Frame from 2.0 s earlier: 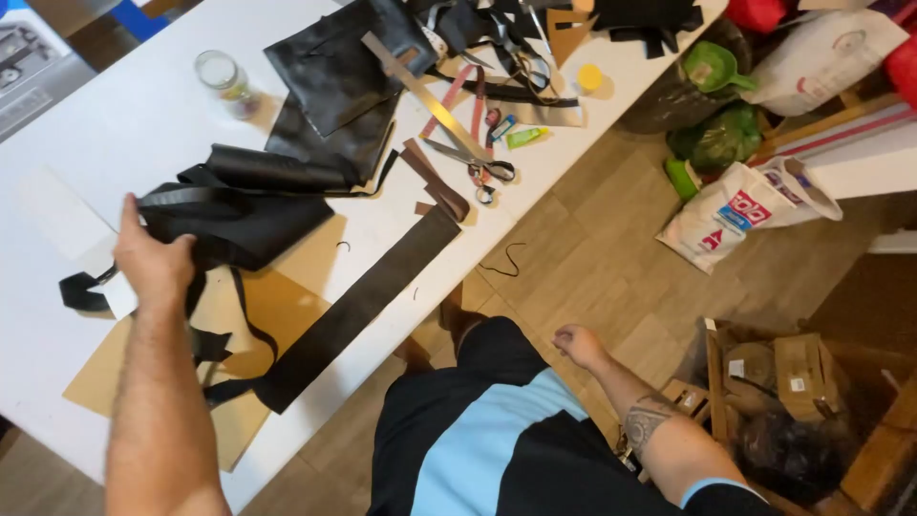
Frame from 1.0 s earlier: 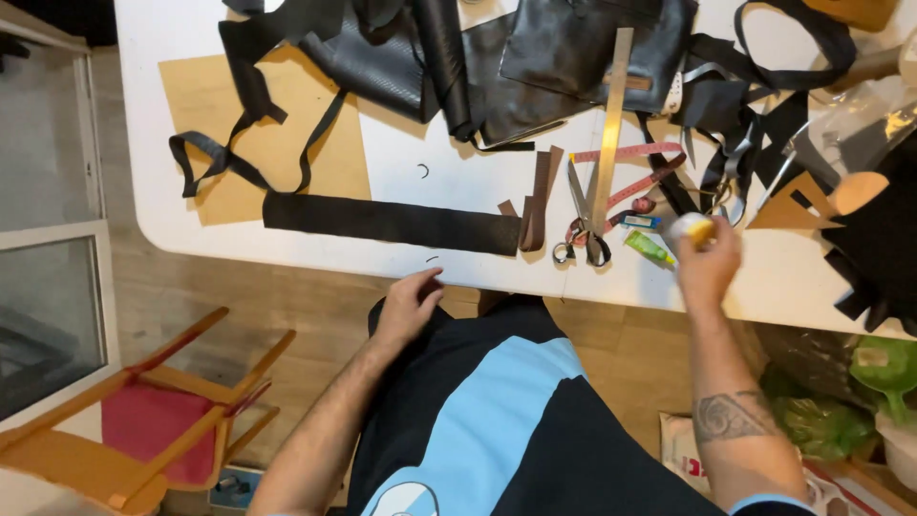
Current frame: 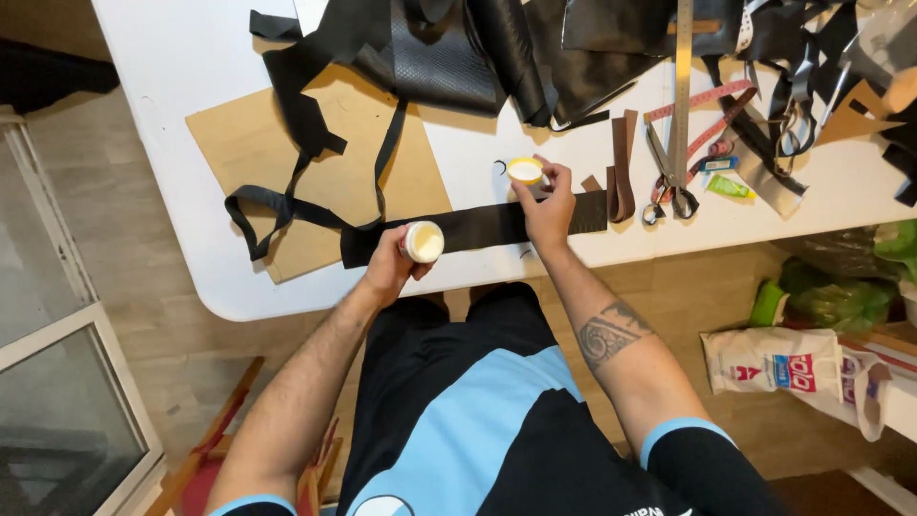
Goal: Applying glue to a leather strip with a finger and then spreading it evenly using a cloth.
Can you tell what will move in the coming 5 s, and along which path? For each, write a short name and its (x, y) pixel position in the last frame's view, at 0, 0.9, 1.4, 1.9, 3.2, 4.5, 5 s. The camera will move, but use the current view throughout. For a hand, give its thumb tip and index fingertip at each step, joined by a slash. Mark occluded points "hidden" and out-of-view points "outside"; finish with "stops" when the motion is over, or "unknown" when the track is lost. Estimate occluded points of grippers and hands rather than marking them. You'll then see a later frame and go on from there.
small white glue jar: (424, 241) (439, 251) (375, 304) (312, 317) (419, 291) (374, 289) (379, 300)
left hand: (403, 223)/(430, 245) (426, 248)/(441, 232) (358, 304)/(371, 287) (294, 317)/(313, 299) (402, 284)/(418, 268) (354, 286)/(371, 268) (363, 297)/(378, 280)
right hand: (513, 182)/(543, 170) (556, 248)/(578, 222) (472, 277)/(482, 235) (356, 290)/(382, 243) (536, 261)/(540, 233) (560, 260)/(585, 229) (554, 245)/(581, 207)

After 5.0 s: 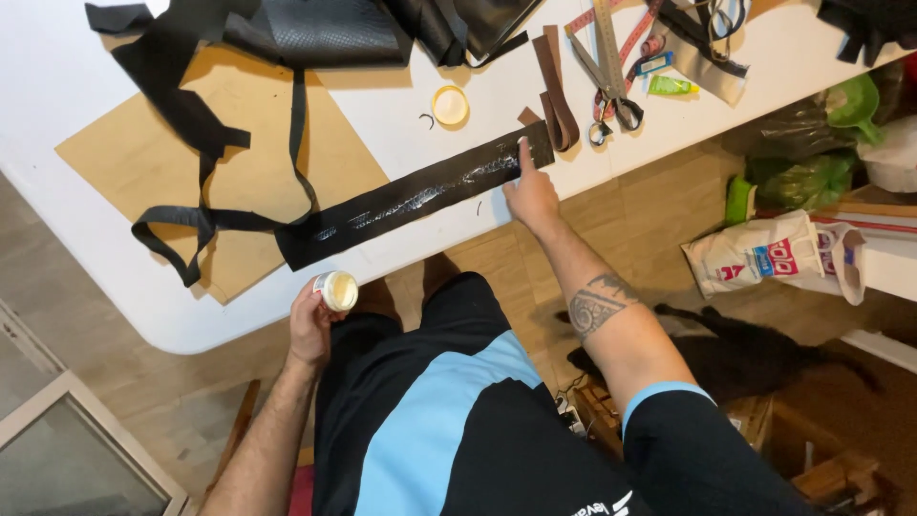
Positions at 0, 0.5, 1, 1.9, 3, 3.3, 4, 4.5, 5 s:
small white glue jar: (338, 291) (330, 297) (291, 308) (281, 316) (332, 283) (343, 273) (285, 307) (278, 305) (324, 286)
left hand: (319, 293)/(332, 271) (312, 300)/(327, 279) (272, 313)/(288, 290) (260, 320)/(278, 299) (306, 283)/(328, 263) (323, 275)/(340, 253) (264, 309)/(283, 305) (258, 309)/(277, 306) (303, 288)/(322, 275)
right hand: (504, 188)/(522, 140) (410, 246)/(386, 209) (342, 282)/(307, 249) (378, 261)/(371, 211) (407, 253)/(386, 213) (369, 301)/(346, 275) (329, 280)/(289, 246) (402, 237)/(413, 186) (466, 226)/(454, 181)

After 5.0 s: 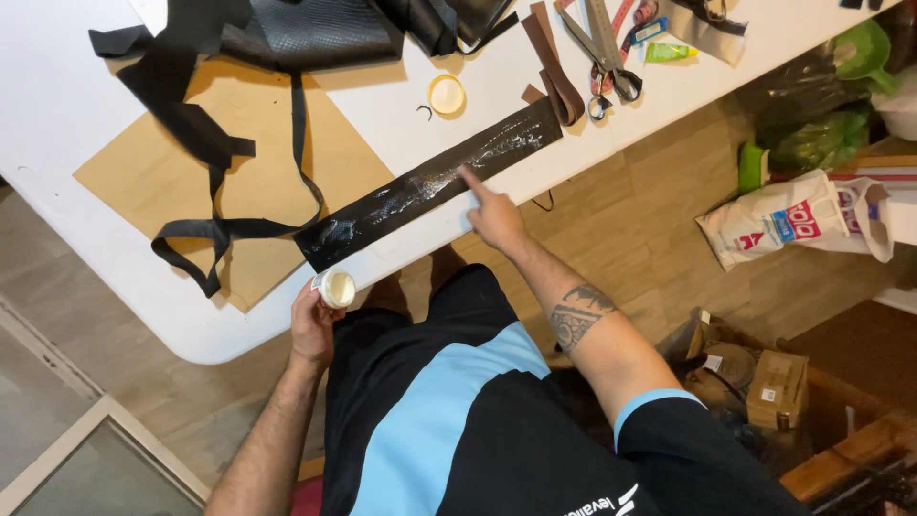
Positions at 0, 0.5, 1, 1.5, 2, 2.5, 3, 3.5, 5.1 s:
small white glue jar: (335, 288) (365, 272) (368, 275) (356, 281) (363, 280) (373, 270) (377, 265) (369, 276) (304, 287)
left hand: (315, 291)/(332, 278) (347, 272)/(360, 257) (350, 275)/(364, 261) (337, 281)/(349, 265) (345, 280)/(359, 266) (353, 273)/(368, 248) (361, 267)/(376, 242) (353, 276)/(364, 252) (302, 309)/(286, 277)
right hand: (470, 216)/(454, 171) (519, 194)/(514, 159) (458, 224)/(447, 185) (532, 182)/(543, 134) (524, 169)/(531, 116) (471, 223)/(448, 199) (445, 247)/(430, 221) (457, 204)/(460, 155) outside

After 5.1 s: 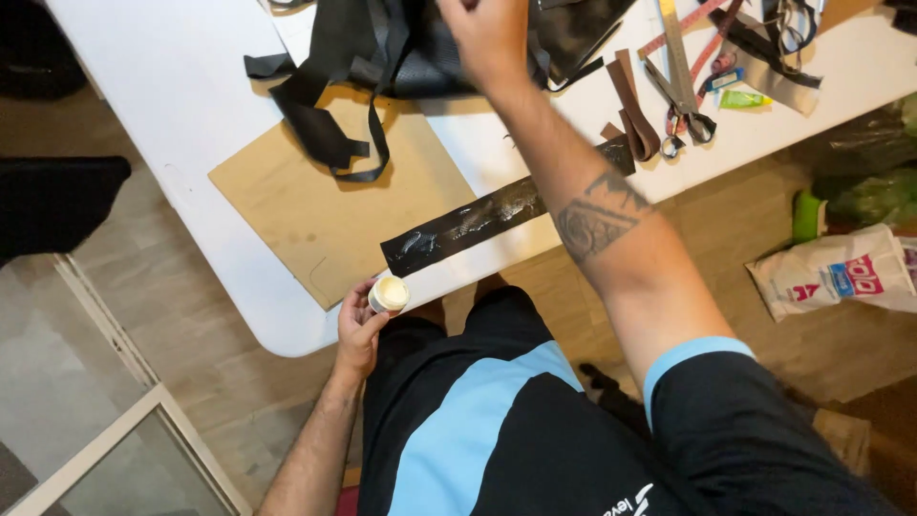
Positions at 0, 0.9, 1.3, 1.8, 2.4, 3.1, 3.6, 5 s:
small white glue jar: (388, 294) (527, 149) (596, 124) (603, 147) (604, 169) (583, 177) (582, 140) (598, 117)
yellow jar lid: hidden (570, 129) (614, 120) (617, 142) (619, 165) (594, 170) (591, 137) (598, 112)
black leather offcut with long thin straps: (312, 107) (308, 85) (308, 85) (308, 85) (308, 85) (308, 85) (308, 85) hidden
left hand: (386, 313)/(373, 283) (545, 162)/(520, 133) (603, 136)/(587, 112) (615, 165)/(603, 125) (628, 178)/(621, 138) (599, 192)/(599, 153) (591, 201)/(570, 148) unknown
right hand: outside (566, 152)/(583, 87) (616, 139)/(623, 66) (615, 143)/(616, 94) (613, 161)/(603, 135) (595, 181)/(590, 136) (584, 153)/(594, 101) (576, 224)/(577, 199)

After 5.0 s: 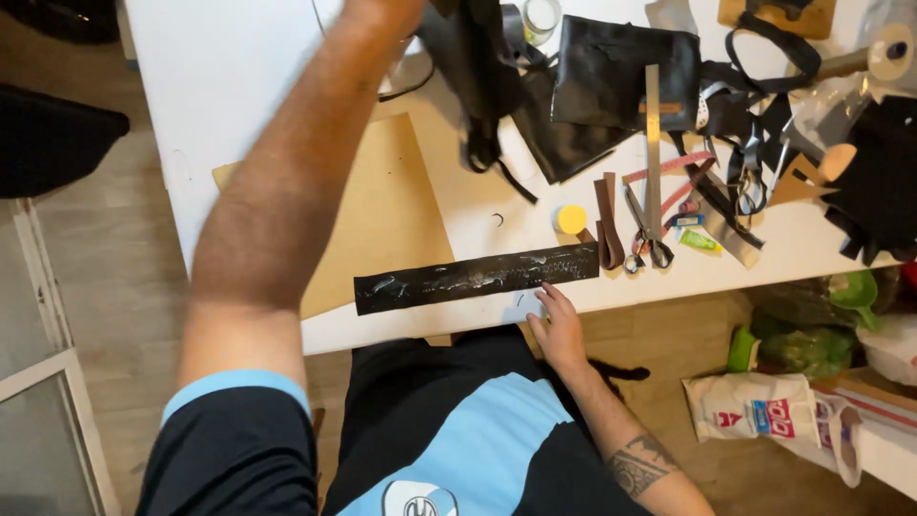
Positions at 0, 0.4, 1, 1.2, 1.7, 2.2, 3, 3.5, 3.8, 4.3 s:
black leather offcut with long thin straps: hidden (311, 2) (409, 42) (374, 51) stops
rolled textured black leather sheet: hidden (374, 40) (377, 54) (363, 79) stops
black leather zip pouch: (625, 76) (625, 76) (625, 76) (625, 76) (625, 76) (601, 63) (558, 103) (544, 121) stops
flat dark leather panel: (566, 140) (566, 140) (566, 140) (566, 140) (566, 140) (549, 135) (596, 88) (572, 65) stops
long metal ruler: (653, 151) (653, 151) (653, 151) (653, 151) (648, 158) (635, 156) stops
right hand: (531, 315)/(536, 293) (543, 315)/(549, 292) (611, 336)/(624, 318) (643, 325)/(655, 305) (739, 303)/(760, 284) (724, 303)/(742, 282) (722, 295)/(736, 272) (671, 289)/(676, 262) (536, 393)/(514, 379) (386, 496)/(356, 509)

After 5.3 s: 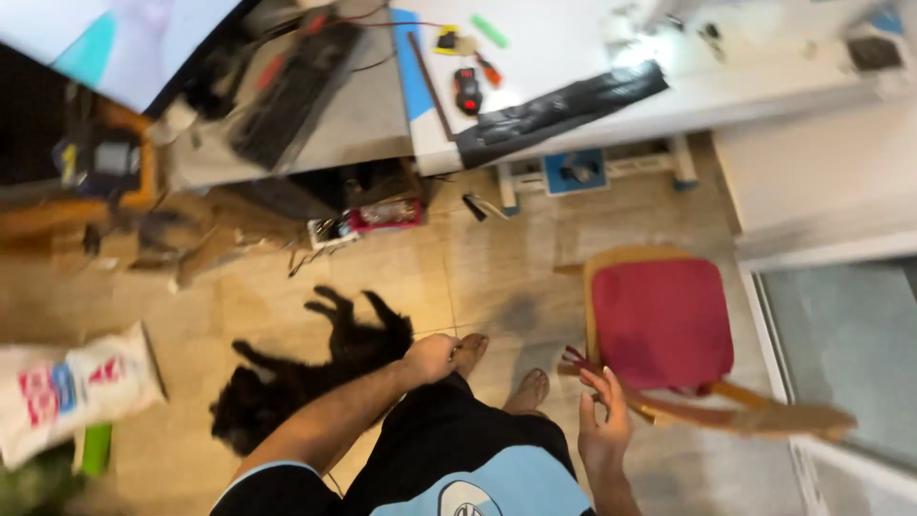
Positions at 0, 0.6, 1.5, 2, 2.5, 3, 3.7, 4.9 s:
left hand: (457, 360)/(455, 358) (476, 492)/(467, 486) outside outside outside outside outside outside
right hand: (588, 393)/(604, 367) (484, 374)/(466, 346) outside outside outside outside outside outside

